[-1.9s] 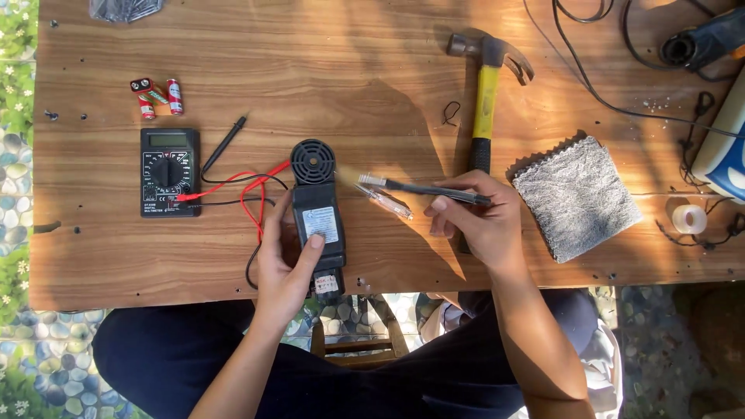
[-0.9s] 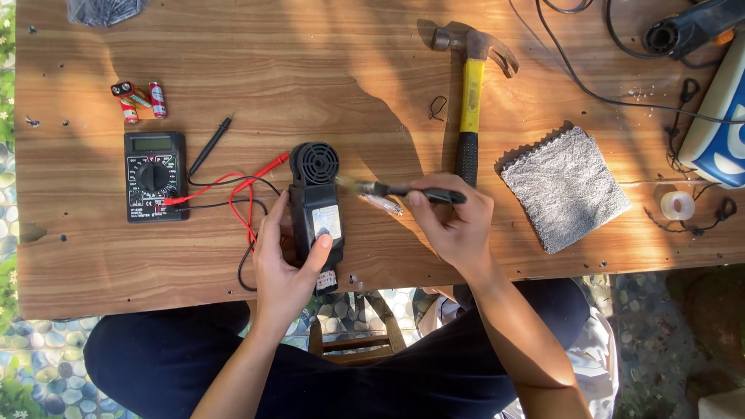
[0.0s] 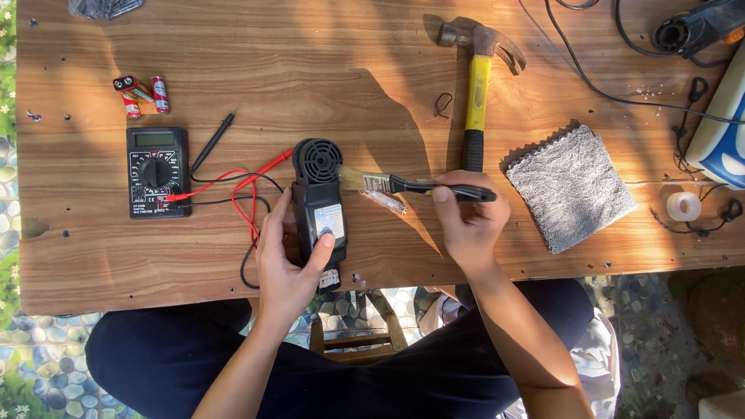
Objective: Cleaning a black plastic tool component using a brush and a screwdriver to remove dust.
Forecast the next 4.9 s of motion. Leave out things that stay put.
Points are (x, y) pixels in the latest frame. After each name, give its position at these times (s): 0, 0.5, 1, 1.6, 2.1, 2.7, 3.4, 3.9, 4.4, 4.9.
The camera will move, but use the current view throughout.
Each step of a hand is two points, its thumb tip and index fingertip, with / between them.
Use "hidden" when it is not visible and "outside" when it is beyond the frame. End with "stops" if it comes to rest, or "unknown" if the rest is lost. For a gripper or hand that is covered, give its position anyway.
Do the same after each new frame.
left hand: (330, 237)/(286, 192) (330, 236)/(287, 192) (337, 242)/(296, 197) (343, 249)/(305, 202) (342, 260)/(298, 202) (343, 262)/(309, 208) (342, 267)/(334, 222) (343, 273)/(344, 228) (349, 257)/(316, 209) (311, 276)/(296, 245)
right hand: (438, 182)/(437, 180) (413, 192)/(416, 190) (425, 185)/(424, 181) (450, 196)/(445, 191) (461, 181)/(457, 181) (449, 192)/(446, 188) (447, 182)/(445, 174) (455, 182)/(460, 177) (429, 207)/(442, 197) (427, 230)/(431, 227)

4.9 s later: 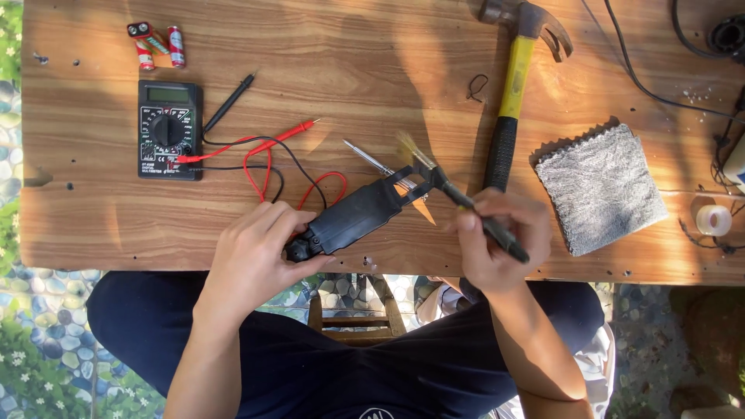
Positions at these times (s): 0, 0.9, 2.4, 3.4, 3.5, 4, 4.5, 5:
left hand: (326, 254)/(315, 221) (331, 256)/(310, 223) (341, 249)/(325, 212) (366, 241)/(343, 198) (369, 243)/(347, 198) stops
right hand: (463, 221)/(466, 218) (458, 206)/(452, 197) (463, 205)/(452, 207) (511, 205)/(496, 197) (481, 203)/(471, 202) (490, 198)/(481, 201) (505, 199)/(488, 204) (558, 174)/(538, 180)

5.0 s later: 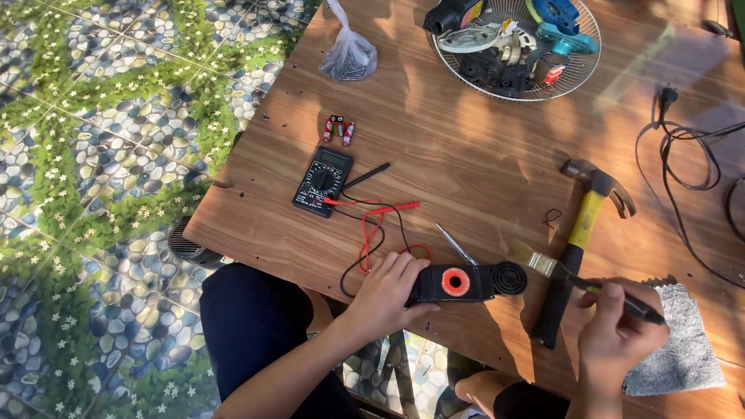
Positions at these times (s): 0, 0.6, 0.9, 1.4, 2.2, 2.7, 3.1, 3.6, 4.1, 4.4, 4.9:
left hand: (438, 312)/(427, 265) (433, 309)/(423, 267) (431, 313)/(421, 268) (440, 302)/(424, 256) (419, 274)/(412, 244) (423, 278)/(414, 246) (425, 279)/(403, 247) (422, 280)/(402, 247) (420, 279)/(401, 248) (424, 283)/(405, 250) (430, 297)/(424, 261)
right hand: (615, 293)/(597, 295) (604, 303)/(593, 303) (579, 307)/(563, 308) (579, 314)/(570, 308) (577, 297)/(571, 292) (530, 323)/(522, 315) (523, 330)/(512, 319) (553, 332)/(547, 324) (500, 351)/(500, 342) (658, 335)/(651, 323) (593, 309)/(633, 281)

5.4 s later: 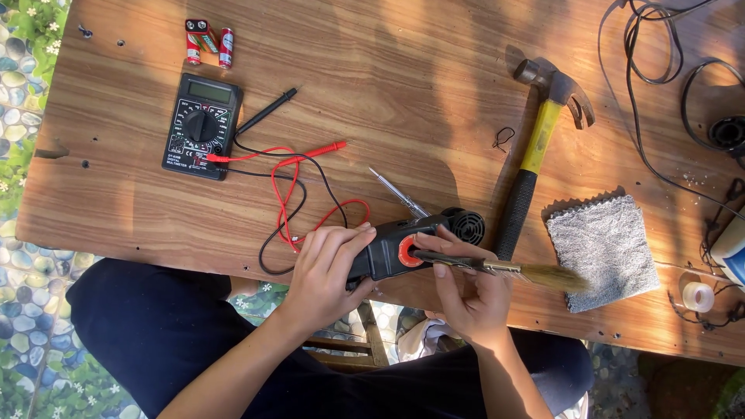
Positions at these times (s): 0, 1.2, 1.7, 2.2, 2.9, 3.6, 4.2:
left hand: (373, 268)/(370, 230) (391, 274)/(383, 233) (394, 277)/(395, 233) (395, 280)/(392, 233) (395, 278)/(391, 233) (394, 290)/(390, 243) (395, 290)/(387, 240)
right hand: (440, 261)/(437, 248) (439, 265)/(447, 273) (434, 243)/(446, 288) (484, 240)/(468, 280) (473, 247)/(462, 283) (455, 287)/(466, 238) (447, 263)/(437, 256)

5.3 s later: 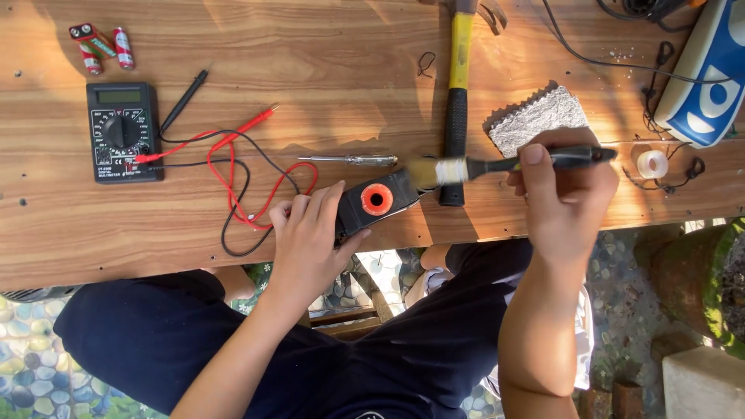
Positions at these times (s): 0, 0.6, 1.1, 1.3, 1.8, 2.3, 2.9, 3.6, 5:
left hand: (366, 232)/(338, 187) (359, 234)/(339, 181) (358, 232)/(336, 188) (360, 233)/(337, 190) (363, 235)/(339, 193) (349, 221)/(330, 185) (339, 216)/(340, 186) (337, 194)/(359, 190) (348, 207)/(357, 215)
right hand: (524, 144)/(522, 152) (519, 99)/(511, 118) (513, 116)/(508, 129) (512, 115)/(507, 129) (481, 134)/(477, 150) (487, 145)/(488, 152) (441, 136)/(442, 141) (483, 143)/(471, 148) (560, 133)/(536, 140)

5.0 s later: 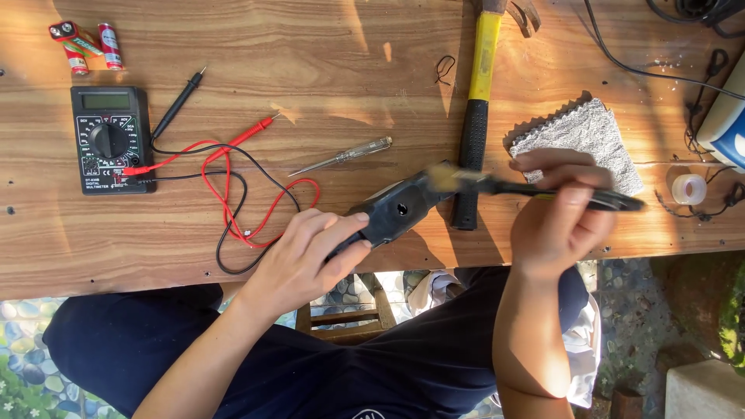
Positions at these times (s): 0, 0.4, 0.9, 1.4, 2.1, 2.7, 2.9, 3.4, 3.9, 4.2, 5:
left hand: (354, 236)/(364, 247) (360, 259)/(359, 257) (298, 223)/(306, 212) (328, 259)/(314, 250) (316, 247)/(306, 251) (300, 238)/(292, 246) (292, 243)/(284, 248) (311, 242)/(305, 248) (298, 237)/(292, 240) (317, 245)/(317, 253) (326, 247)/(330, 231)
right hand: (604, 190)/(573, 189) (388, 244)/(390, 180) (395, 251)/(399, 220) (386, 234)/(385, 215) (387, 228)/(380, 213) (396, 231)/(397, 214) (403, 229)/(399, 218) (391, 230)/(386, 216) (405, 216)/(410, 200) (399, 217)/(393, 204) (406, 217)/(390, 208)

